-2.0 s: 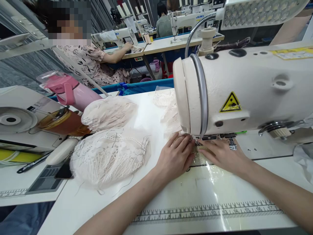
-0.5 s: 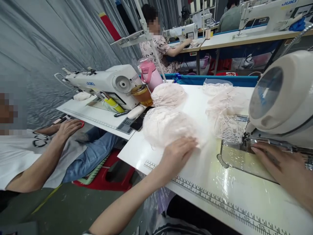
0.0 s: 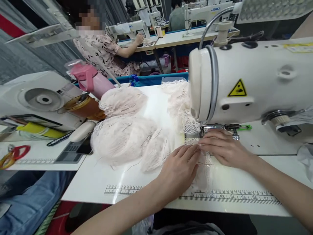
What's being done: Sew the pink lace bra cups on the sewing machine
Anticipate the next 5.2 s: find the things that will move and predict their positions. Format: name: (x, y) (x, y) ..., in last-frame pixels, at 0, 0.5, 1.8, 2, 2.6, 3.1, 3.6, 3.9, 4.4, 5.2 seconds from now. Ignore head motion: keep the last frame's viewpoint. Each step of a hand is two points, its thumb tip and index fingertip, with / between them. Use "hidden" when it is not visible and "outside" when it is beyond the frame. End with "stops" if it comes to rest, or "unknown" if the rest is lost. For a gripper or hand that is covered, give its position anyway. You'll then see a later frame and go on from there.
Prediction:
pink lace bra cup: (200, 166) (195, 156) (194, 152) (195, 153) (190, 142) (191, 134) stops
left hand: (197, 163)/(203, 152) (199, 147)/(204, 137) (198, 143)/(203, 133) (198, 144)/(203, 133) (185, 166)/(191, 164) (189, 139)/(197, 143) (192, 143)/(203, 137) (192, 145)/(202, 136) (191, 147)/(202, 136) (195, 145)/(204, 137)
right hand: (212, 146)/(200, 146) (217, 139)/(208, 141) (215, 139)/(204, 140) (215, 138)/(206, 140) (216, 145)/(205, 146) (209, 144)/(204, 144) (209, 142)/(202, 144) stops

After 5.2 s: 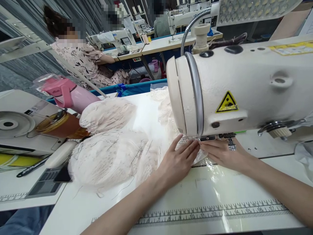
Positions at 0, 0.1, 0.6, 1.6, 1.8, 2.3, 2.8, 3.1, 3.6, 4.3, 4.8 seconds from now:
pink lace bra cup: (187, 144) (187, 144) (184, 140) (184, 139) (185, 137) (184, 135) (182, 135) (182, 136) (184, 143) stops
left hand: (192, 157)/(201, 146) (191, 158)/(200, 148) (185, 154)/(195, 146) (193, 157)/(196, 145) (193, 156)/(196, 144) (193, 154)/(196, 144) (191, 152)/(193, 151) (186, 154)/(191, 145) (191, 157)/(189, 162) (192, 163)/(197, 148) (186, 159)/(194, 144)

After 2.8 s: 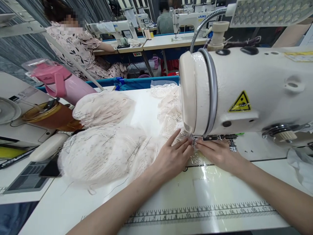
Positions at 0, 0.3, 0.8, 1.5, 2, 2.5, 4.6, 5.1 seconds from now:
pink lace bra cup: (182, 134) (182, 135) (184, 142) (183, 139) (182, 140) (181, 139) (182, 134) (179, 130)
left hand: (191, 152)/(192, 151) (185, 153)/(191, 144) (190, 156)/(188, 161) (191, 162)/(197, 148) (185, 158)/(193, 144) (188, 160)/(194, 143) (190, 154)/(192, 150) (191, 155)/(196, 143)
right hand: (205, 149)/(196, 147) (201, 153)/(197, 153) (197, 164)/(197, 164) (198, 165)/(195, 170) (196, 162)/(193, 168) (199, 160)/(196, 165) (202, 150)/(194, 151) (205, 148)/(196, 149)

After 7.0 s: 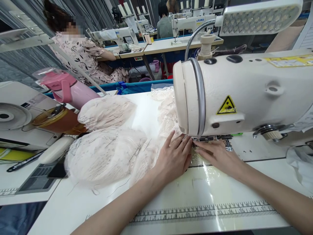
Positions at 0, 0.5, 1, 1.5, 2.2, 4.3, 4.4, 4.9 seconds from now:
pink lace bra cup: (144, 159) (144, 159) (144, 159) (140, 162) (112, 160) (162, 228) outside (200, 177)
left hand: (192, 153)/(194, 141) (193, 153)/(192, 139) (186, 127)/(184, 124) (156, 177)/(153, 177) (80, 142)/(83, 148) (163, 154)/(160, 162) (187, 156)/(186, 164) (202, 166)/(201, 150)
right hand: (199, 149)/(194, 142) (201, 146)/(197, 142) (202, 147)/(201, 142) (202, 148)/(200, 144) (205, 147)/(201, 143) unknown

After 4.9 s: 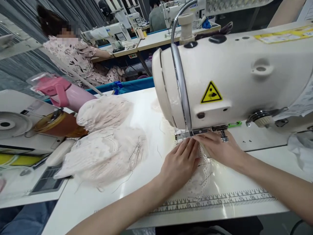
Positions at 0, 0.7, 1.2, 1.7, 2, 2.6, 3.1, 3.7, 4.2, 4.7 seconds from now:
pink lace bra cup: (197, 170) (192, 161) (191, 161) (191, 162) (186, 151) (187, 145) stops
left hand: (200, 158)/(199, 143) (196, 151)/(195, 139) (195, 151)/(196, 138) (196, 150)/(197, 139) (195, 191)/(194, 183) (194, 162)/(194, 158) (190, 157)/(193, 158) (189, 159)/(195, 156) (188, 160)/(196, 151) (187, 157)/(197, 148)
right hand: (210, 140)/(196, 138) (217, 140)/(196, 138) (214, 140)/(197, 138) (209, 139)/(200, 142) (209, 147)/(206, 157) (204, 151)/(203, 157) (206, 155)/(201, 156) (201, 155)/(196, 155) (202, 150)/(197, 149) (203, 145)/(198, 144)

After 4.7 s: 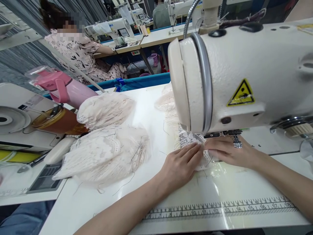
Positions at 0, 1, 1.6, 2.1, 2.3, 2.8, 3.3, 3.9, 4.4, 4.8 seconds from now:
pink lace bra cup: (192, 146) (189, 142) (191, 141) (189, 140) (189, 140) stops
left hand: (194, 160)/(205, 152) (183, 156)/(194, 149) (191, 155)/(199, 142) (194, 154)/(201, 141) (195, 154)/(202, 146) (186, 151)/(194, 147) (187, 152)/(197, 146) (191, 153)/(198, 142) (195, 156)/(200, 142) (197, 155)/(203, 144)
right hand: (211, 149)/(205, 147) (207, 150)/(198, 150) (212, 144)/(202, 144) unknown

